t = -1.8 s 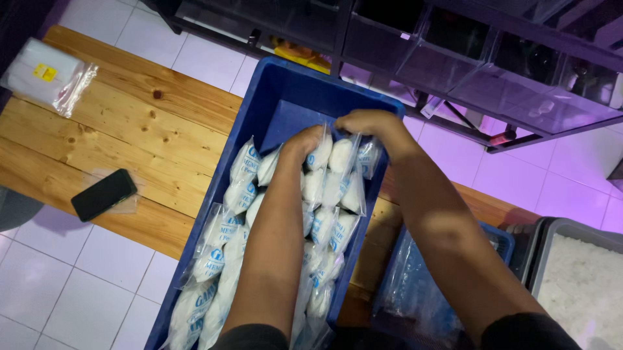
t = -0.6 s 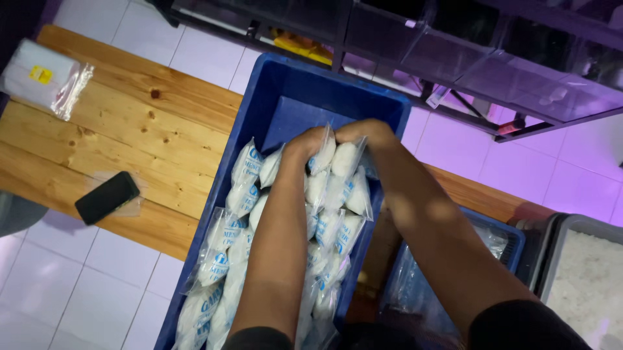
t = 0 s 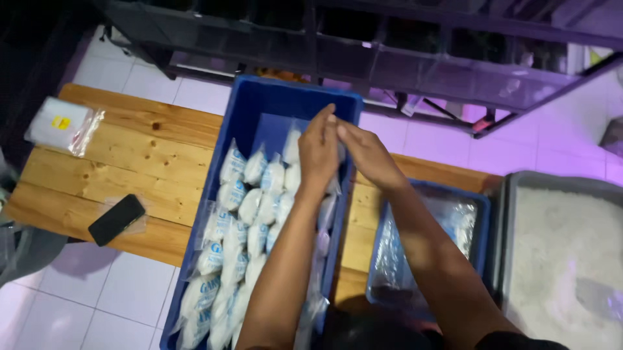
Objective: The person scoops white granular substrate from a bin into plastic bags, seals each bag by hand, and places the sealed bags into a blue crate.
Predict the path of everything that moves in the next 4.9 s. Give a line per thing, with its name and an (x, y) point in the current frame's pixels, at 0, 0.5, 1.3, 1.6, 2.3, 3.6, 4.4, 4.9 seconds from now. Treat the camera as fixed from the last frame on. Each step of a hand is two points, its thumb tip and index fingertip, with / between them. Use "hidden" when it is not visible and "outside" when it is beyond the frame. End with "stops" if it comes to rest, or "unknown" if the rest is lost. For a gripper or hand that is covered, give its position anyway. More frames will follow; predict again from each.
clear zip bag with blue print: hidden hidden (454, 265) (493, 288) (551, 331) outside outside outside
left hand: (330, 118)/(333, 104) (439, 246)/(441, 229) (452, 256)/(454, 255) (491, 291)/(500, 294) (574, 344)/(572, 335) outside outside outside
right hand: (335, 126)/(323, 119) (449, 254)/(449, 236) (518, 313)/(516, 296) (551, 324)/(571, 298) (569, 326)/(562, 319) outside outside outside

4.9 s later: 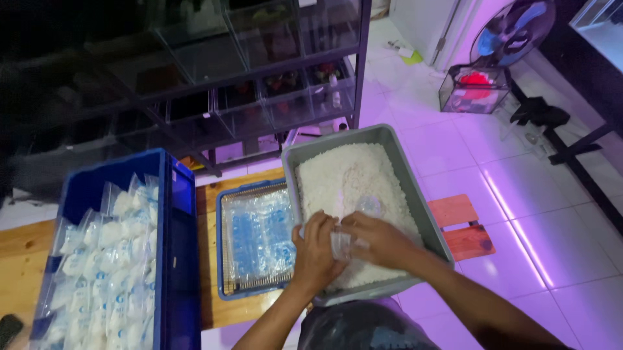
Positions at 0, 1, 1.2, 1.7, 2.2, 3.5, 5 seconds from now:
clear zip bag with blue print: (341, 245) (306, 243) (309, 235) (318, 226) (337, 211) (340, 202) (336, 205)
clear plastic scoop cup: (369, 206) (368, 182) (371, 173) (368, 192) (380, 185) (355, 188) (366, 200)
left hand: (345, 260)/(334, 220) (333, 246)/(300, 215) (332, 240)/(303, 209) (340, 236)/(311, 204) (359, 227)/(333, 190) (355, 214)/(337, 181) (352, 216)/(332, 182)
right hand: (345, 250)/(333, 230) (368, 194)/(370, 169) (368, 184)/(377, 162) (362, 201)/(372, 185) (383, 187)/(393, 167) (351, 207)/(346, 178) (367, 199)/(368, 185)

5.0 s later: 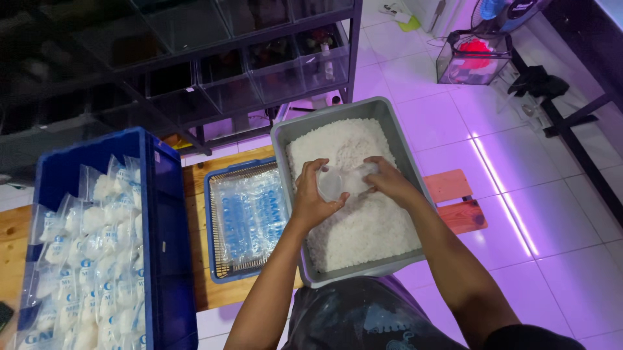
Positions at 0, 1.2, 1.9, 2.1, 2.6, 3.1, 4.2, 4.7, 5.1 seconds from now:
clear zip bag with blue print: (330, 185) (341, 178) (342, 185) (343, 189) (357, 190) (350, 191) (331, 186) (342, 184) (345, 184)
clear plastic scoop cup: (361, 178) (382, 158) (388, 201) (390, 205) (400, 182) (363, 183) (360, 195) (386, 168) (363, 164)
left hand: (347, 196)/(326, 161) (354, 194)/(337, 157) (354, 200)/(340, 162) (355, 205)/(342, 166) (364, 208)/(356, 168) (358, 204)/(353, 166) (345, 200)/(329, 163) (354, 200)/(339, 163) (357, 199)/(343, 161)
right hand: (363, 177)/(363, 162) (370, 172)/(392, 135) (375, 207)/(390, 190) (390, 204)/(398, 193) (386, 186)/(409, 159) (353, 195)/(361, 165) (354, 204)/(357, 183) (386, 169)/(393, 150) (357, 175)/(365, 141)

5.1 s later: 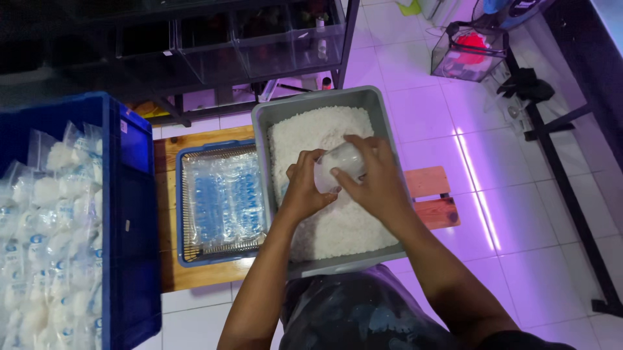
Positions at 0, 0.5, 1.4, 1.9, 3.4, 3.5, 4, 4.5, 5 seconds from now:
clear zip bag with blue print: (324, 178) (318, 177) (295, 177) (321, 176) (309, 184) (310, 183) (319, 179) stops
clear plastic scoop cup: (344, 161) (347, 155) (335, 173) (376, 163) (372, 186) (365, 188) (370, 176) (333, 168) (365, 151)
left hand: (335, 195)/(325, 155) (329, 191)/(316, 155) (309, 190)/(292, 155) (330, 194)/(320, 155) (321, 195)/(306, 158) (321, 194)/(305, 158) (327, 197)/(316, 158) (325, 198)/(317, 157) (328, 197)/(318, 147)
right hand: (336, 172)/(348, 137) (342, 166)/(352, 131) (331, 181)/(330, 160) (373, 162)/(383, 144) (365, 194)/(375, 171) (356, 197)/(366, 175) (369, 177)/(378, 158) (329, 178)/(335, 143) (356, 162)/(374, 132)

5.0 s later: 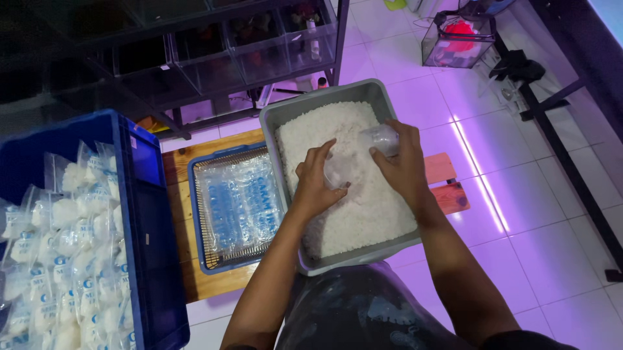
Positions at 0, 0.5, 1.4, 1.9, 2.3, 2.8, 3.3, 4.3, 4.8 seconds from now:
clear zip bag with blue print: (338, 171) (337, 170) (336, 171) (332, 171) (311, 172) (303, 172) (340, 168) stops
clear plastic scoop cup: (380, 140) (364, 171) (374, 148) (351, 162) (387, 149) (365, 172) (383, 155) (391, 147) (377, 187)
left hand: (347, 188)/(333, 141) (348, 188)/(325, 137) (348, 187)/(334, 150) (343, 187)/(332, 150) (324, 182)/(308, 152) (319, 181)/(298, 152) (348, 185)/(337, 145) (356, 190)/(326, 134) (318, 154)/(325, 157)
right hand: (372, 151)/(386, 121) (358, 179)/(361, 157) (363, 151)/(376, 124) (351, 177)/(347, 146) (380, 159)/(394, 133) (359, 179)/(363, 160) (383, 153)/(388, 139) (384, 163)/(394, 130) (371, 196)/(374, 176)

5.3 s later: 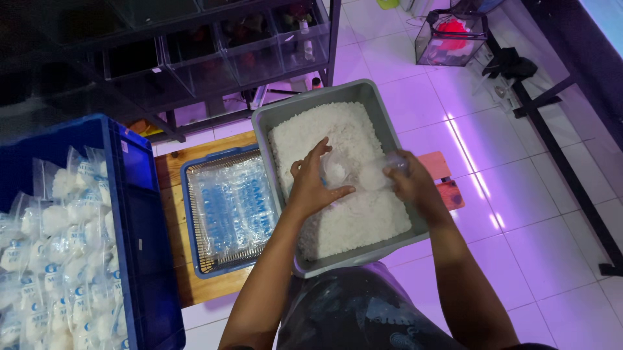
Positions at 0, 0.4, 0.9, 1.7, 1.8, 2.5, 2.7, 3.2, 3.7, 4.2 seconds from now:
clear zip bag with blue print: (336, 171) (334, 173) (332, 174) (285, 182) (286, 181) (347, 177) (352, 184) (360, 191) (355, 193) (334, 184)
clear plastic scoop cup: (384, 171) (359, 155) (344, 161) (379, 181) (377, 181) (387, 183) (390, 183) hidden hidden hidden
left hand: (355, 192)/(326, 140) (349, 188)/(332, 148) (342, 187)/(329, 153) (298, 183)/(277, 162) (298, 181)/(277, 160) (349, 189)/(338, 136) (345, 168)/(345, 154) (344, 155)/(340, 161) (336, 169)/(338, 172) (314, 172)/(318, 173)
right hand: (386, 171)/(393, 154) (350, 157)/(367, 131) (340, 170)/(351, 138) (368, 195)/(385, 165) (368, 195)/(386, 160) (331, 205)/(345, 169) (341, 215)/(348, 185) (349, 220)/(348, 197) (354, 219)/(352, 174) (364, 168)/(367, 167)

